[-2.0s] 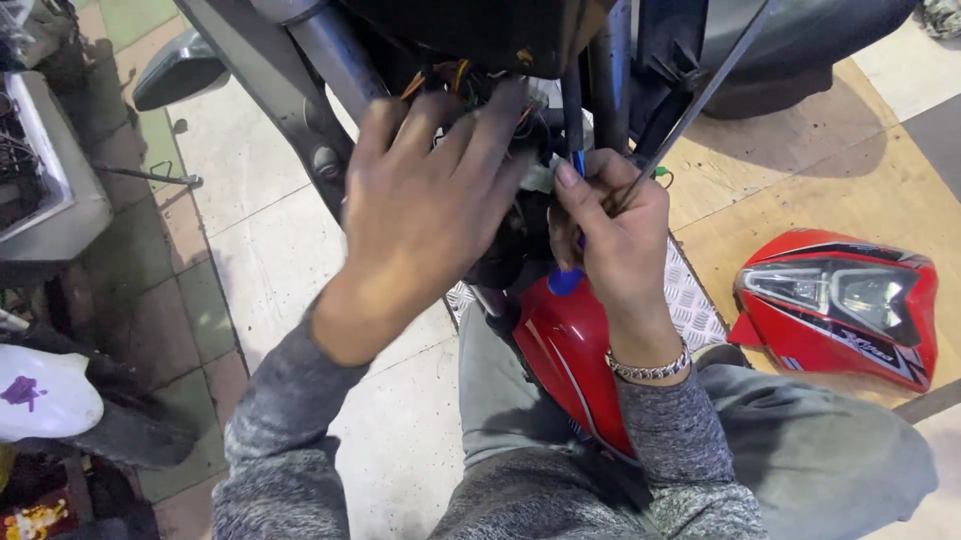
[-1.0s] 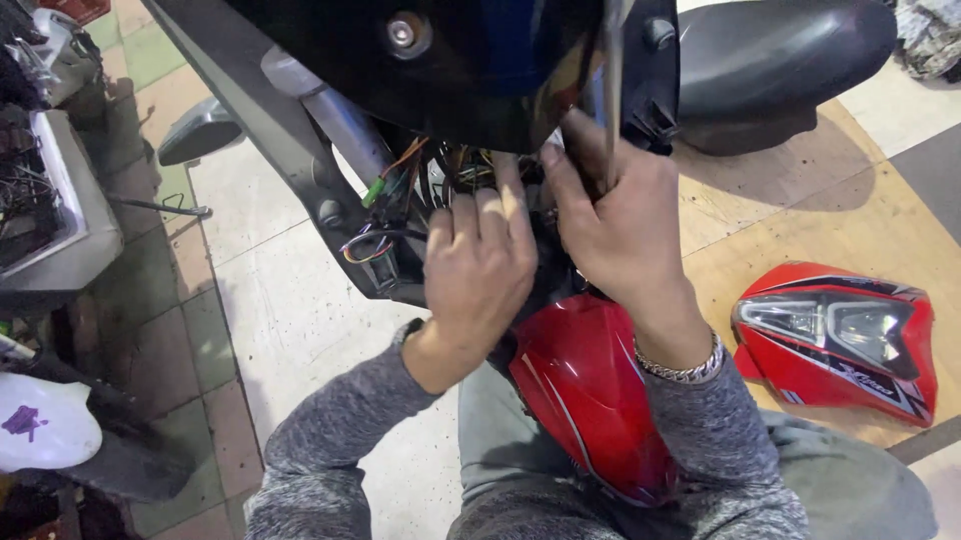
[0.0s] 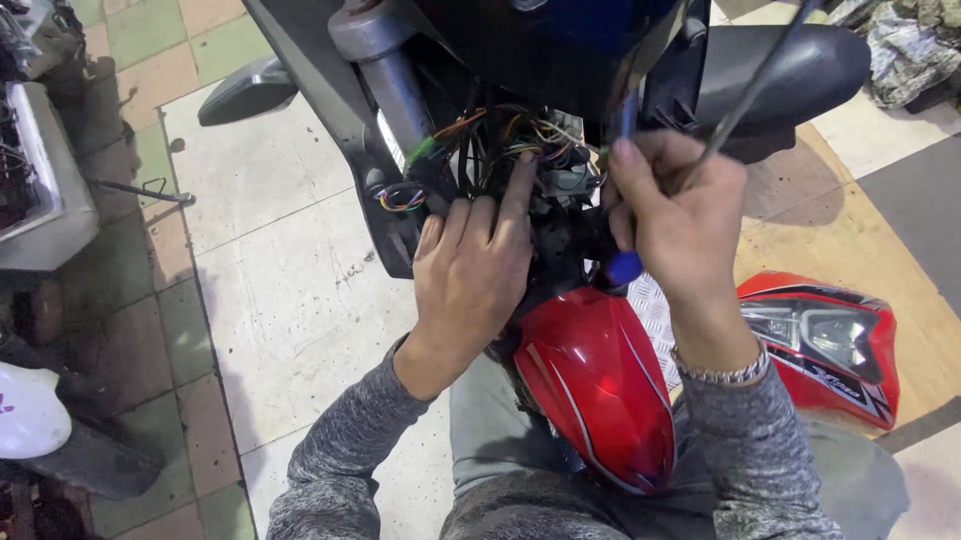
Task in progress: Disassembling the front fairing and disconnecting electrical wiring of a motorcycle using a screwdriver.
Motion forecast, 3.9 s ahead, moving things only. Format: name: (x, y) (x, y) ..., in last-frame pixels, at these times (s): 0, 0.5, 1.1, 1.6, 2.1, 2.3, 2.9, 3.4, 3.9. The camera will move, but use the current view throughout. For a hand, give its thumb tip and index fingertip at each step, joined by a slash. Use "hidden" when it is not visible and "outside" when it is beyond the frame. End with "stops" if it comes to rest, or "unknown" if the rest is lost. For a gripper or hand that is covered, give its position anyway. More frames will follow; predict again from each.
long screwdriver with blue handle: (700, 159) (677, 171) (671, 178) (674, 191) (671, 193) (671, 193) (661, 200) stops
white wire with green connector: (595, 152) (591, 164) (586, 172) (600, 164) (598, 166) (599, 166) (585, 184) (585, 178) (595, 172)
left hand: (514, 210)/(526, 158) (520, 210)/(511, 162) (507, 214)/(502, 194) (449, 225)/(448, 217) (486, 226)/(475, 222) (477, 231)/(465, 232) (593, 242)/(583, 223) (544, 273)/(534, 257) (548, 275)/(502, 236)
right hand: (613, 138)/(611, 179) (604, 173)/(584, 187) (592, 192)/(581, 180) (613, 173)/(594, 181) (613, 176)/(597, 188) (611, 177)/(602, 192) (593, 201)/(590, 198) (590, 192)/(584, 195) (600, 190)/(593, 196)

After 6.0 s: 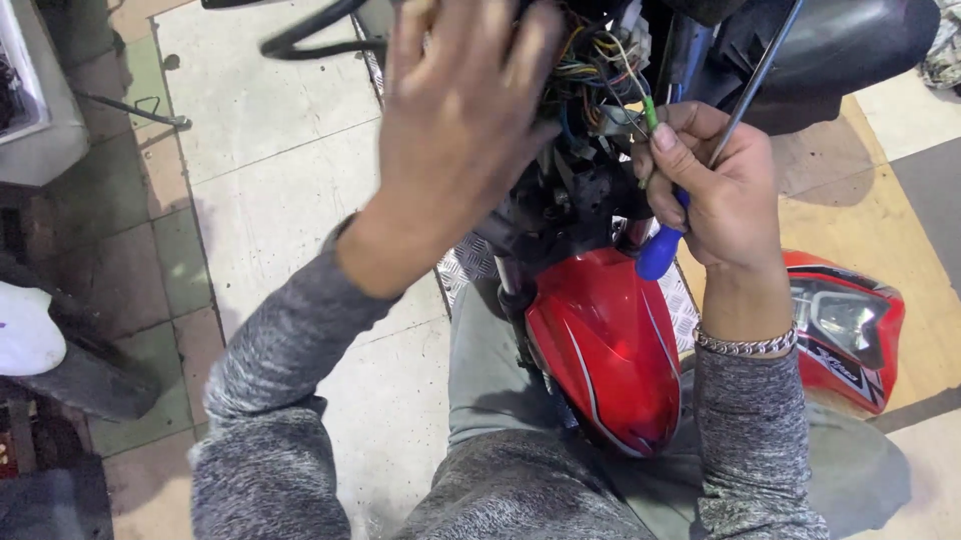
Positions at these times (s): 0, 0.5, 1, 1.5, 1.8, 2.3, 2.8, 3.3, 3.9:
long screwdriver with blue handle: (716, 153) (742, 147) (744, 147) (737, 150) (715, 166) (731, 158) (718, 159) stops
white wire with green connector: (650, 112) (680, 84) (685, 84) (668, 98) (623, 131) hidden hidden hidden hidden
looped black cable: (300, 42) (381, 95) (457, 145) (529, 192) (542, 203) (561, 189) (559, 188) (559, 186) (554, 172)
right hand: (655, 130)/(645, 139) (689, 103)/(674, 114) (696, 104)/(680, 109) (681, 115)/(667, 127) (628, 156)/(615, 159) (624, 153)/(641, 101) (617, 156)/(627, 144) (604, 179)/(620, 182) (611, 170)/(616, 185)

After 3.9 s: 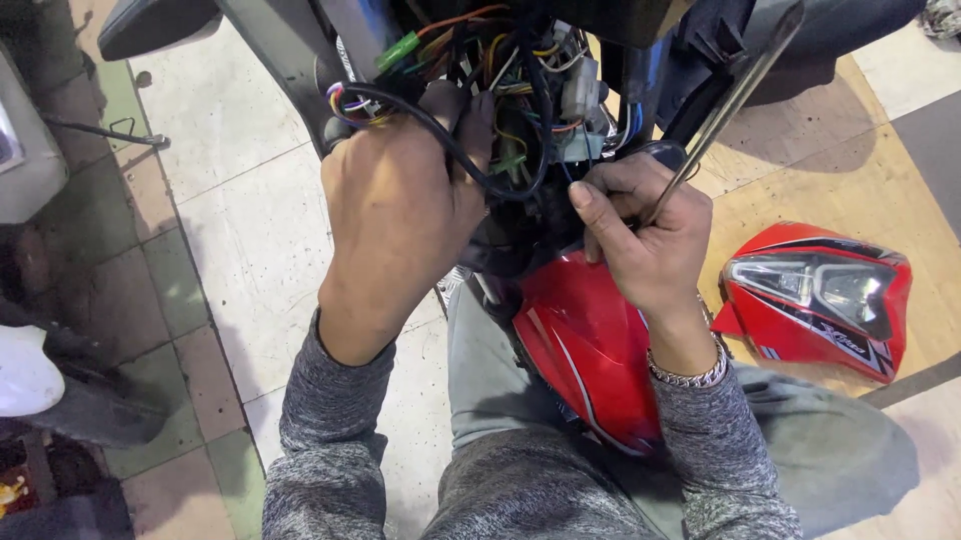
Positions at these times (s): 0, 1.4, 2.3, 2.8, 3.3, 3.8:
long screwdriver with blue handle: (688, 165) (685, 100) (690, 90) (732, 104) (746, 130) (743, 135)
multicoloured wiring harness: (502, 75) (510, 90) (506, 85) (516, 93) stops
looped black cable: (510, 193) (497, 180) (497, 176) (501, 173) (504, 175) (511, 162)
left hand: (473, 115)/(454, 129) (448, 161)/(456, 133) (465, 137)/(453, 146) (474, 126)/(458, 133) (471, 130)/(459, 151) (499, 165)/(474, 187)
right hand: (574, 184)/(582, 197) (555, 135)/(614, 50) (554, 142)/(613, 76) (593, 154)/(618, 89) (626, 156)/(634, 119) (631, 152)/(636, 121)

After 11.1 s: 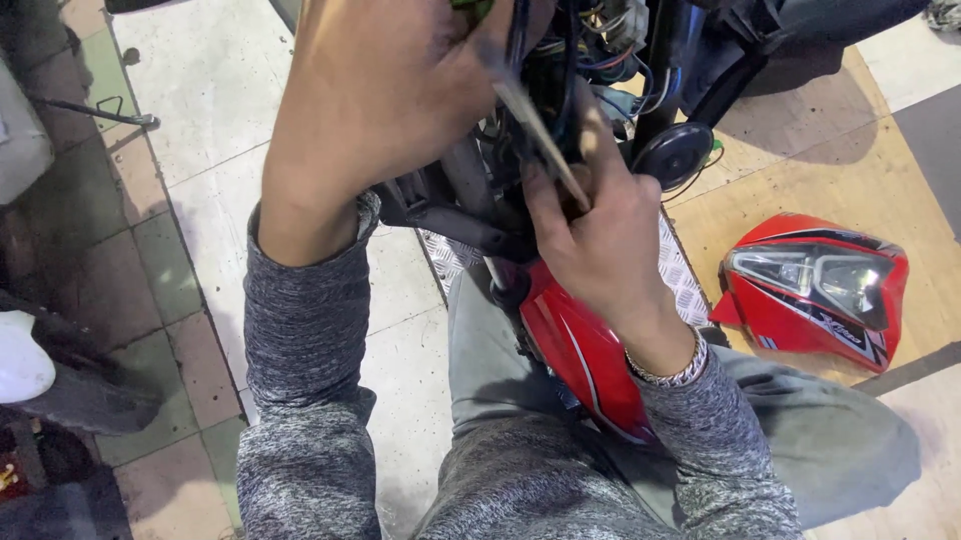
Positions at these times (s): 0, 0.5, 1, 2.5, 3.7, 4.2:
long screwdriver with blue handle: (559, 165) (606, 134) (642, 95) (674, 77) (653, 134) (654, 137)
multicoloured wiring harness: (568, 42) (550, 46) (565, 68) (537, 38) (554, 39) (554, 42)
looped black cable: (538, 138) (534, 151) (556, 143) (559, 116) (517, 126) (520, 129)
left hand: outside/(479, 35) outside/(480, 10) (556, 3)/(476, 59) (538, 140)/(521, 143) outside/(493, 3) outside/(477, 23)
right hand: (532, 167)/(584, 86) (562, 156)/(587, 184) (599, 100)/(643, 63) (619, 82)/(713, 65) (588, 129)/(585, 129) (589, 128)/(583, 125)

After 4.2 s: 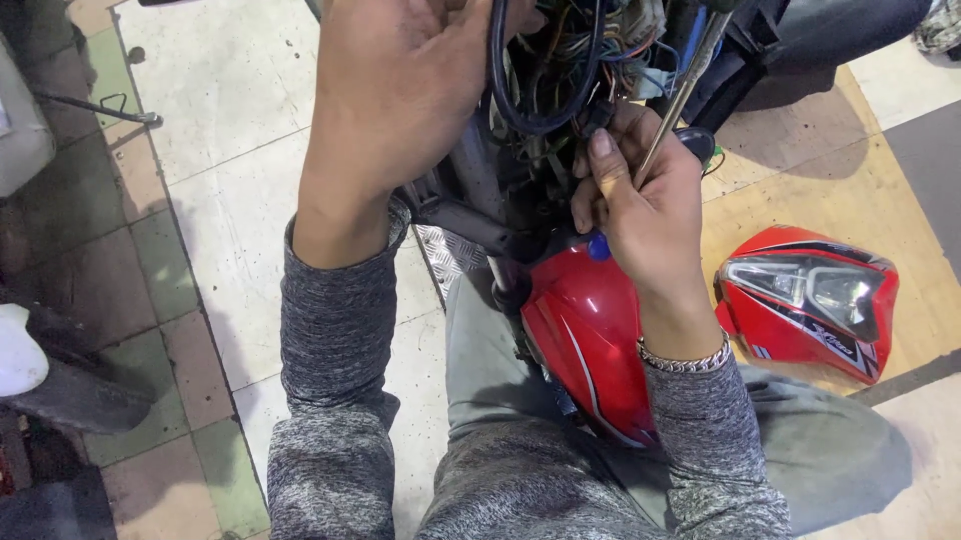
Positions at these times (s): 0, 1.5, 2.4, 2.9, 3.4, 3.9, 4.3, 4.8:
long screwdriver with blue handle: (658, 141) (735, 124) (697, 117) (656, 141) (645, 137) (635, 155) (642, 146) (656, 144)
multicoloured wiring harness: (571, 45) (562, 39) (570, 40) (541, 76) (547, 77) (550, 77) (546, 74) (540, 67)
left hand: outside/(499, 25) (511, 114)/(516, 95) (560, 102)/(553, 53) (564, 159)/(562, 127) (544, 191)/(559, 151) (541, 199)/(553, 158) (537, 199)/(552, 154) (537, 196)/(544, 155)
right hand: (596, 131)/(590, 129) (673, 99)/(727, 18) (577, 170)/(591, 80) (573, 170)/(598, 93) (572, 172)/(599, 95) (573, 179)/(597, 96) (572, 180)/(600, 90) (572, 175)/(610, 90)

